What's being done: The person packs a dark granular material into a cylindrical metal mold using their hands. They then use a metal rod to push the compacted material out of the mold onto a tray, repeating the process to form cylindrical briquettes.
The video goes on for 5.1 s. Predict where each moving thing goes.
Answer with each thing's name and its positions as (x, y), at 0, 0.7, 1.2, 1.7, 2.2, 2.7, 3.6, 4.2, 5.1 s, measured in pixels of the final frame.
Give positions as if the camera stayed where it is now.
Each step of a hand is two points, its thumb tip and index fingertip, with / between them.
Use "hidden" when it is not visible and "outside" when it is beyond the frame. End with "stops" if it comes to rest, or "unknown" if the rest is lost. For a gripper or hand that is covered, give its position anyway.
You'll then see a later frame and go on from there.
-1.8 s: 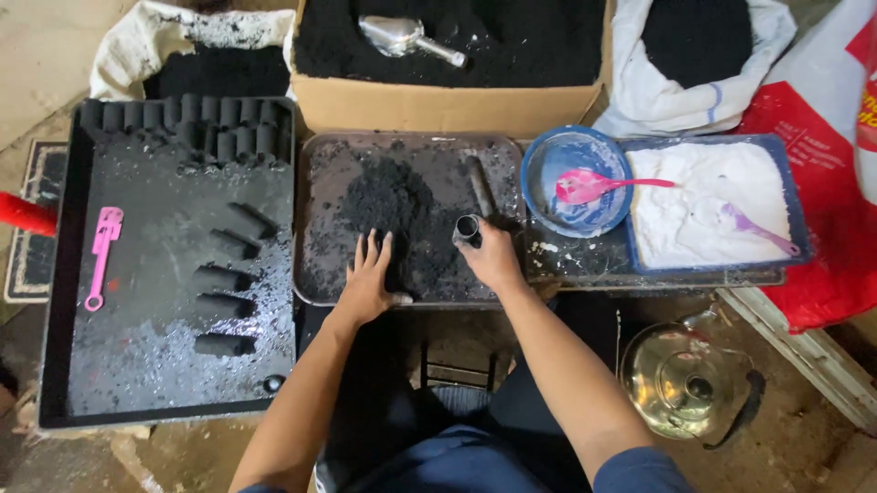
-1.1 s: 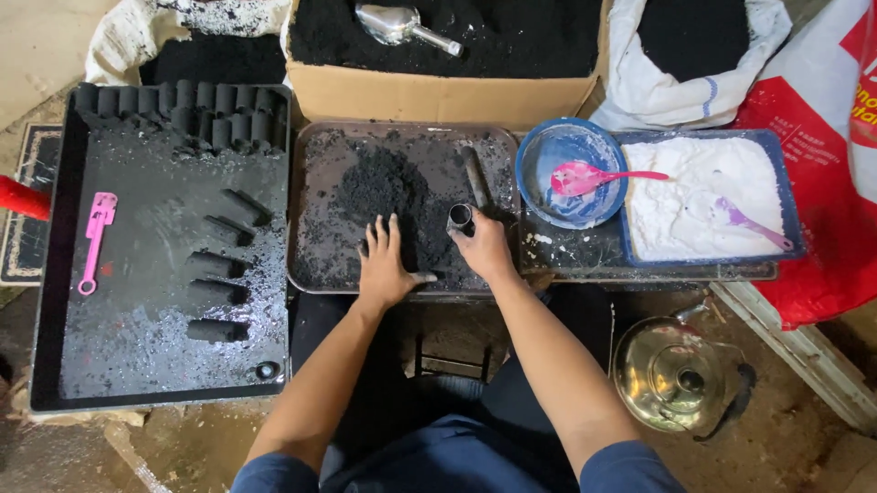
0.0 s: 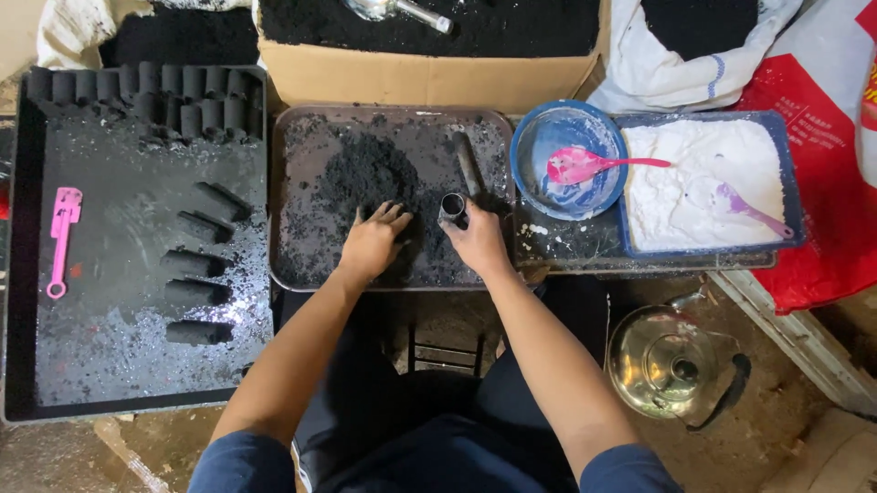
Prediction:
left hand: (398, 247)/(410, 218) (391, 231)/(400, 217) (406, 232)/(385, 204) (397, 241)/(388, 208) (373, 253)/(383, 232) (375, 230)/(385, 211) (437, 191)/(450, 198) (444, 199)/(446, 208) (393, 260)/(404, 230)

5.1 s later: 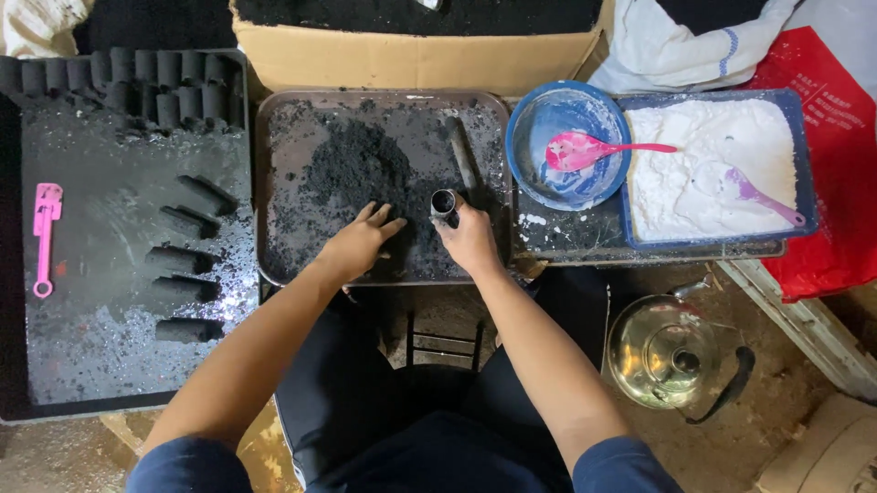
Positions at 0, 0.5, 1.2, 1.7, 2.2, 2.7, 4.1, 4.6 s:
left hand: (385, 255)/(397, 224) (391, 220)/(399, 209) (427, 195)/(434, 202) (434, 192)/(430, 200) (430, 195)/(436, 199) (432, 195)/(439, 199) (394, 235)/(402, 222) (392, 188)/(399, 184)

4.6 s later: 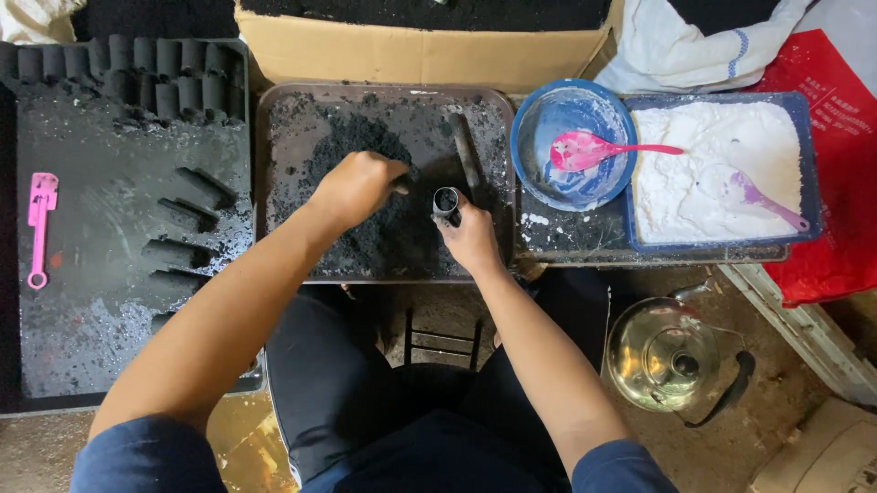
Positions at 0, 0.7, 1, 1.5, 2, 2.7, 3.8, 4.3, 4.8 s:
left hand: (394, 185)/(401, 181) (428, 186)/(430, 196) (430, 189)/(429, 201) (438, 192)/(459, 195) (443, 198)/(475, 187) (421, 232)/(433, 200) (435, 192)/(458, 189) (437, 194)/(460, 190) (437, 201)/(466, 183)

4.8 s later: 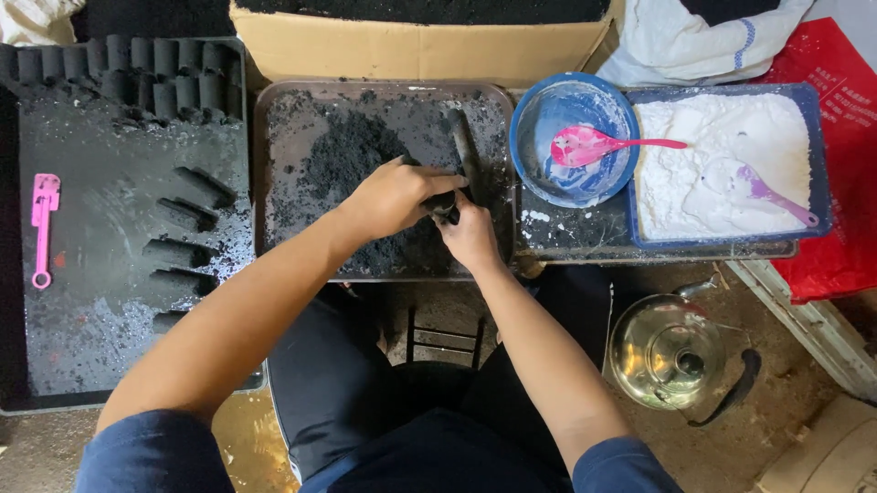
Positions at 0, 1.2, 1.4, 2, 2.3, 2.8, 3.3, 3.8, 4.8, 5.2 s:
left hand: (434, 199)/(463, 180) (443, 223)/(438, 186) (442, 227)/(436, 184) (443, 228)/(438, 186) (442, 226)/(436, 184) (441, 229)/(433, 185) (440, 229)/(433, 190) (438, 231)/(427, 186) (423, 226)/(420, 176) (407, 221)/(416, 194)
right hand: (438, 214)/(444, 202) (451, 222)/(439, 201) (442, 185)/(454, 175) (434, 198)/(448, 182) (440, 201)/(445, 185) (431, 193)/(446, 181) (439, 198)/(446, 187) (445, 203)/(447, 189) (444, 217)/(448, 186) (444, 217)/(447, 186)

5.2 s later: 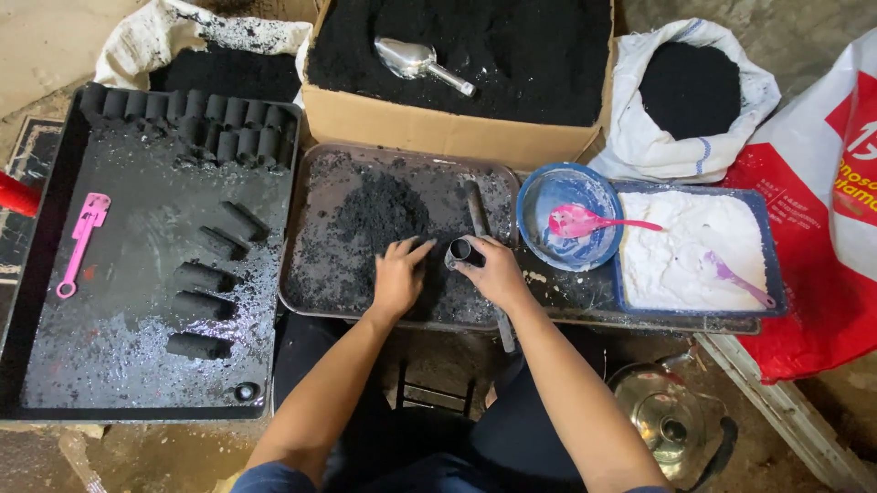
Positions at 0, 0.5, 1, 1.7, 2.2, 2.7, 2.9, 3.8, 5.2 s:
long gray metal rod: (478, 223) (478, 223) (478, 223) (546, 221) (484, 206) (415, 199) (417, 195) (459, 139) (454, 100)
left hand: (422, 268)/(433, 245) (454, 272)/(455, 242) (454, 273)/(458, 244) (450, 274)/(454, 245) (452, 272)/(453, 244) stops
right hand: (458, 265)/(463, 240) (484, 262)/(479, 250) (488, 300)/(485, 300) (555, 218)/(555, 210) (598, 202)/(574, 203) (505, 189)/(491, 211) (499, 185)/(479, 211) (516, 177)/(489, 194) (508, 186)/(492, 189)

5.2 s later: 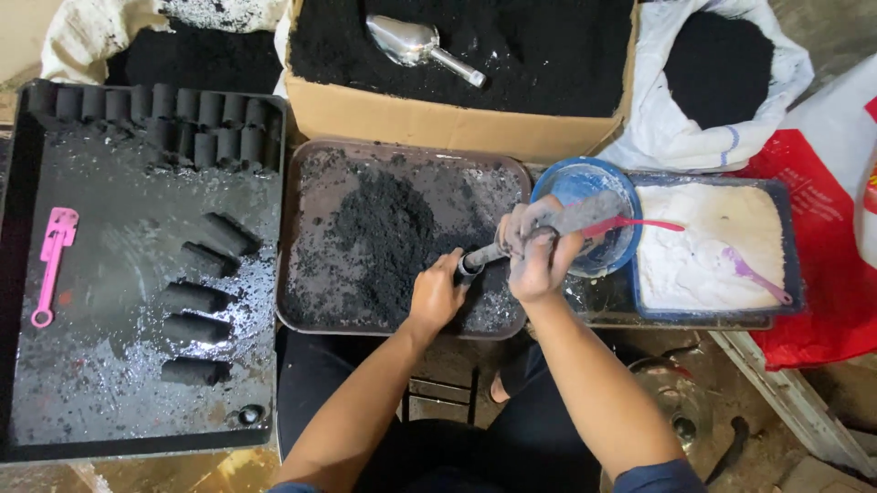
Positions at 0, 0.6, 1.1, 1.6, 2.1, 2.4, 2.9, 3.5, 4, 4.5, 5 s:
long gray metal rod: (541, 233) (546, 248) (539, 232) (530, 235) (522, 235) (525, 233) (539, 228) (516, 246) (508, 247) (503, 255) (510, 253)
right hand: (546, 230)/(524, 229) (560, 235)/(526, 242) (532, 234)/(513, 228) (527, 233)/(517, 207) (524, 238)/(520, 196) (524, 232)/(513, 201) (549, 234)/(538, 205) (488, 254)/(483, 233) (492, 254)/(495, 253) (494, 264)/(494, 262) (499, 259)/(494, 260)

